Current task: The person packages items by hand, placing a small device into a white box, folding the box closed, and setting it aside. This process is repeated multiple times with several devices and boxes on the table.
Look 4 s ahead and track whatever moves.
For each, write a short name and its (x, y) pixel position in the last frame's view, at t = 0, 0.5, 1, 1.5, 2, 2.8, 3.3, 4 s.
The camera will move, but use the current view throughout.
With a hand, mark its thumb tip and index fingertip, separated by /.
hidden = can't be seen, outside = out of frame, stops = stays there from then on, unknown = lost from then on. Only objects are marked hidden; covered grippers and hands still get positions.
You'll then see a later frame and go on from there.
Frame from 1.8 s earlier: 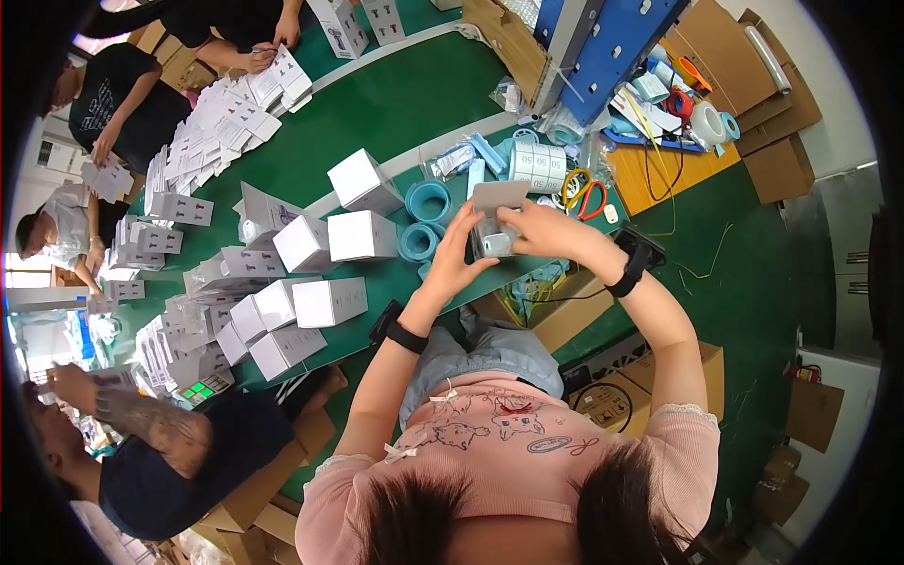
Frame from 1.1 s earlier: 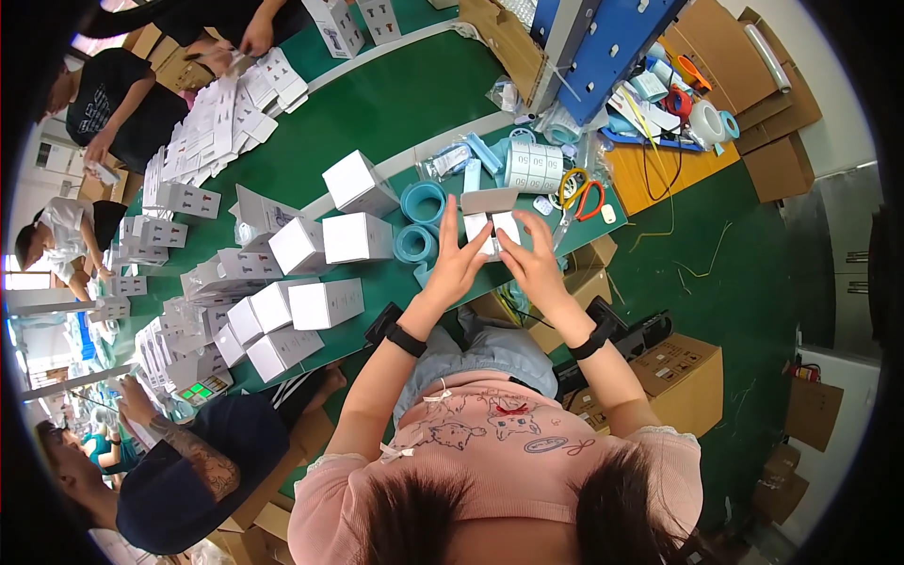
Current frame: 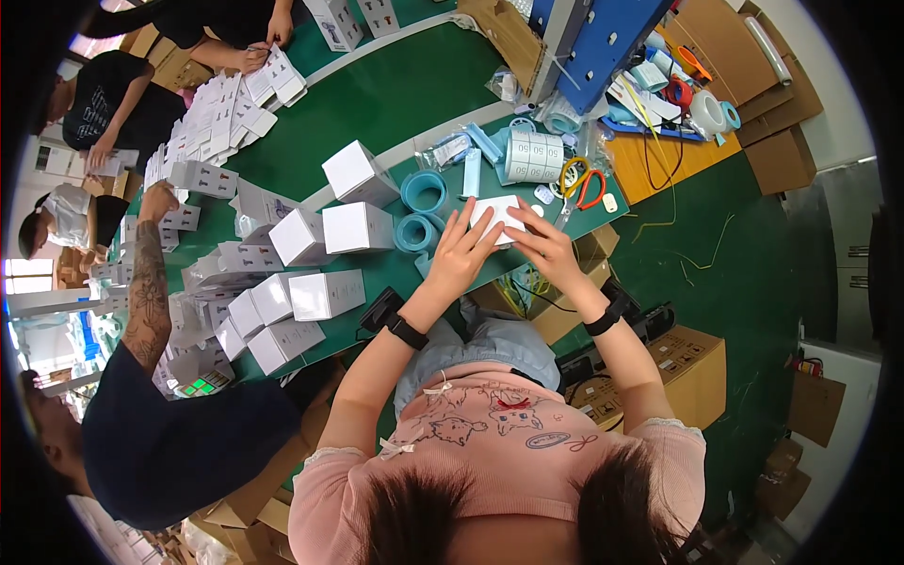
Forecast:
white product box: (496, 220) (498, 223) (502, 226) (497, 222) (497, 223) (517, 223) (406, 281) (290, 358)
white product box: (285, 345) (285, 345) (285, 345) (285, 345) (285, 345) (285, 345) (285, 345) (275, 370)
left hand: (493, 250)/(502, 223) (495, 252)/(501, 224) (499, 252)/(507, 229) (492, 249)/(503, 228) (479, 253)/(503, 230) (507, 255)/(513, 236) (314, 346)/(270, 371) (299, 371)/(261, 385)
right hand: (516, 249)/(504, 229) (512, 257)/(508, 246) (516, 261)/(507, 251) (518, 251)/(516, 243) (521, 250)/(519, 242) (521, 250)/(536, 202) (441, 315)/(421, 224) (315, 371)/(289, 330)

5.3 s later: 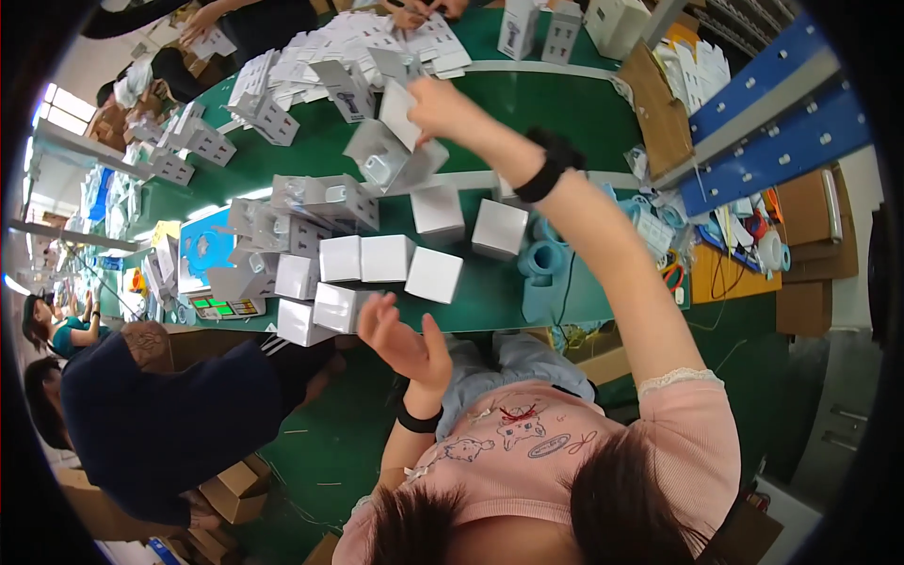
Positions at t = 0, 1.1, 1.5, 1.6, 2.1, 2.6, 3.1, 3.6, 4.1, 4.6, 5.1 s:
white product box: (394, 150) (600, 274) (592, 273) (591, 274) (597, 287) (607, 269) (607, 263) (601, 265) (583, 291) (490, 289) (487, 284)
left hand: (429, 312)/(384, 307) (585, 307)/(592, 264) (579, 294)/(594, 264) (581, 291)/(591, 259) (591, 285)/(598, 258) (601, 291)/(614, 268) (597, 284)/(615, 266) (590, 285)/(609, 266) (569, 316)/(586, 300) (486, 316)/(492, 302) (487, 315)/(493, 302)
right hand: (410, 113)/(411, 106) (613, 294)/(621, 273) (586, 301)/(597, 277) (583, 301)/(597, 276) (585, 313)/(603, 283) (614, 296)/(624, 265) (615, 289)/(618, 271) (606, 291)/(609, 279) (583, 313)/(599, 268) (502, 318)/(493, 267) (440, 106)/(441, 59)

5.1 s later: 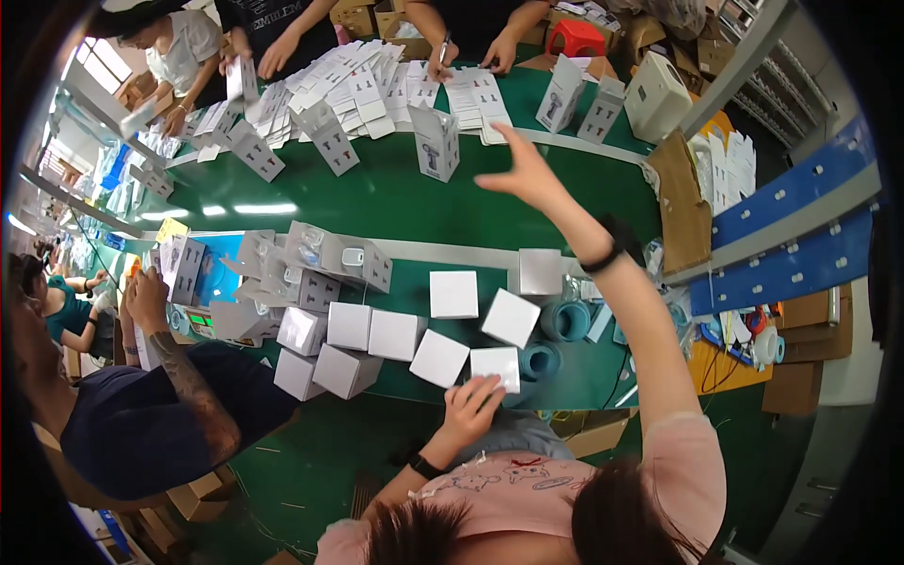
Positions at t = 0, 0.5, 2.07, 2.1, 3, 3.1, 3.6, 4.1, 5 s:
white product box: (436, 144) (482, 144) (628, 374) (629, 374) (625, 371) (624, 370) (632, 379) (623, 376) (622, 371)
left hand: (489, 399)/(497, 389) (515, 420)/(524, 412) (609, 369)/(614, 335) (610, 373)/(620, 343) (608, 355)/(618, 346) (607, 355)/(618, 347) (607, 393)/(624, 370) (602, 395)/(620, 371) (601, 389)/(624, 374)
right hand: (479, 181)/(488, 128) (483, 138)/(506, 89) (615, 385)/(623, 365) (615, 386)/(624, 366) (604, 388)/(620, 368) (599, 386)/(614, 365) (632, 395)/(646, 371) (615, 394)/(622, 378) (613, 393)/(622, 378)

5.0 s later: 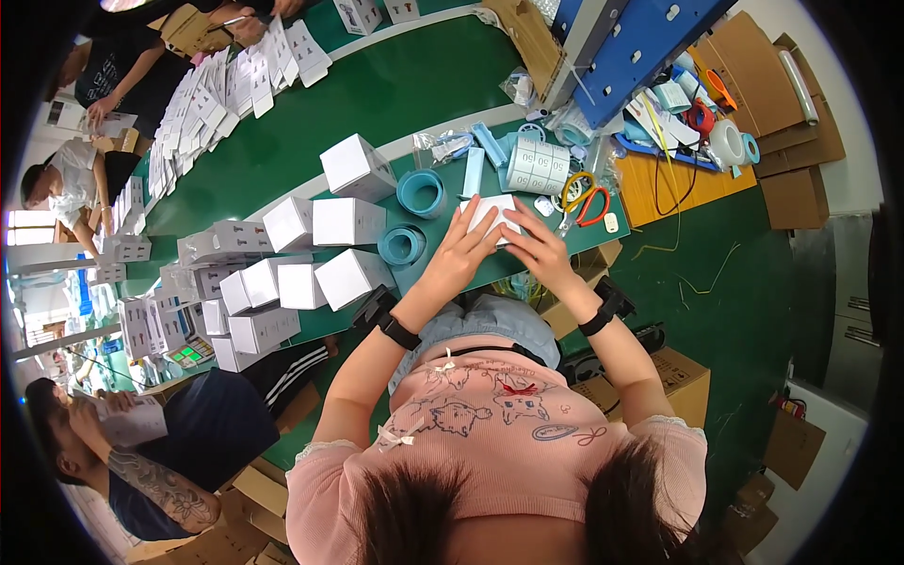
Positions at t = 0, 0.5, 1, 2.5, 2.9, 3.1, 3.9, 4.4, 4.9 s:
white product box: (493, 222) (499, 219) (500, 212) (262, 205) stops
white product box: (243, 237) (243, 237) (243, 237) (214, 227) (214, 176) (452, 251) (482, 211) (483, 245) (484, 243)
left hand: (490, 251)/(503, 224) (491, 249)/(501, 225) (388, 302)/(356, 286) (384, 291)/(376, 264) (293, 319)/(230, 300) (449, 299)/(391, 189) (476, 249)/(464, 215) (481, 253)/(460, 224) (483, 276)/(476, 249)
right hand: (507, 251)/(501, 230) (506, 252)/(504, 225) (509, 239)/(513, 184) (174, 203)/(168, 207) (148, 161)/(140, 168) (440, 218)/(452, 218) (489, 240)/(488, 213) (502, 261)/(516, 231) (503, 262)/(503, 241)

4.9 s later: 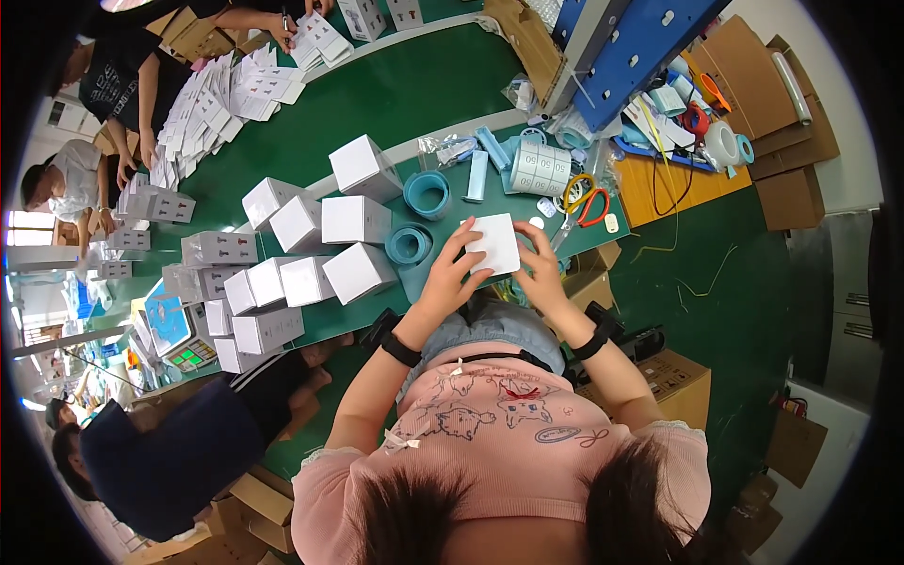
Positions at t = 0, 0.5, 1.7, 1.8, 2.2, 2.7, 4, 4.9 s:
white product box: (492, 244) (491, 234) (429, 317) (405, 331) (328, 322) (356, 319) (236, 322) (301, 324)
white product box: hidden hidden hidden hidden hidden hidden (165, 185) (482, 200)
left hand: (492, 276)/(486, 249) (493, 265)/(498, 239) (446, 354)/(390, 307) (420, 354)/(364, 321) (348, 325)/(303, 336) (367, 328)/(323, 326) (201, 341)/(201, 331) (516, 260)/(451, 198)
right hand: (511, 263)/(511, 242) (512, 261)/(502, 243) (448, 346)/(414, 297) (423, 354)/(385, 315) (236, 255)/(212, 228) (190, 144)/(175, 131) (139, 174)/(137, 177) (471, 235)/(460, 213)

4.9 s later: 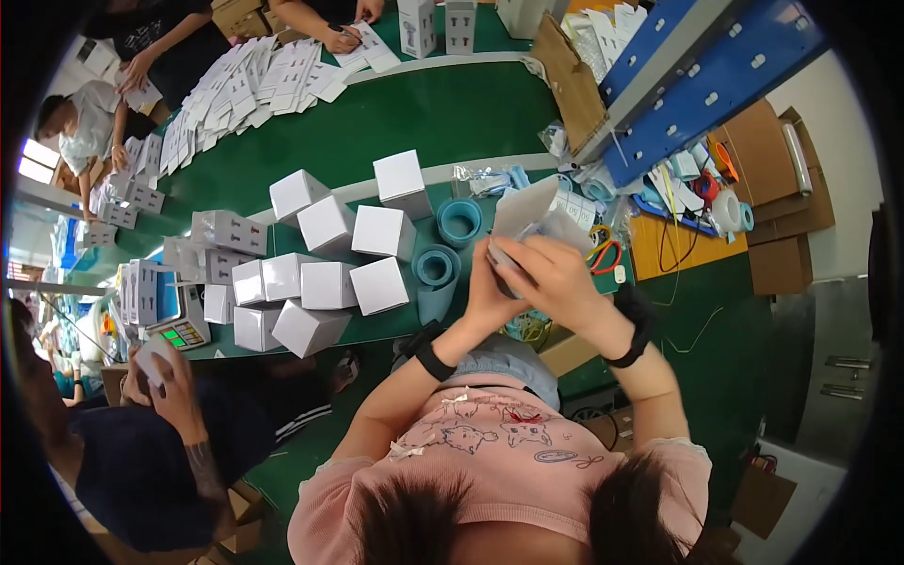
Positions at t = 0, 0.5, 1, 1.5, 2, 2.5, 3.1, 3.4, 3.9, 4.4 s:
white product box: (531, 237) (519, 269) (509, 269) (512, 277) (510, 267) (511, 273) (506, 284) (379, 387) (235, 327) (238, 325)
left hand: (546, 299)/(494, 229) (508, 299)/(490, 246) (496, 282)/(504, 259) (504, 311)/(511, 281) (504, 297)/(515, 271) (504, 299)/(514, 276) (513, 315)/(496, 270) (407, 400)/(327, 370) (257, 329)/(220, 345) (296, 379)/(278, 373)
right hand: (522, 269)/(517, 247) (542, 277)/(552, 242) (510, 286)/(508, 265) (528, 303)/(524, 275) (526, 291)/(520, 279) (528, 297)/(523, 287) (520, 308)/(517, 270) (459, 362)/(428, 329) (226, 208)/(210, 198) (192, 150)/(184, 138)

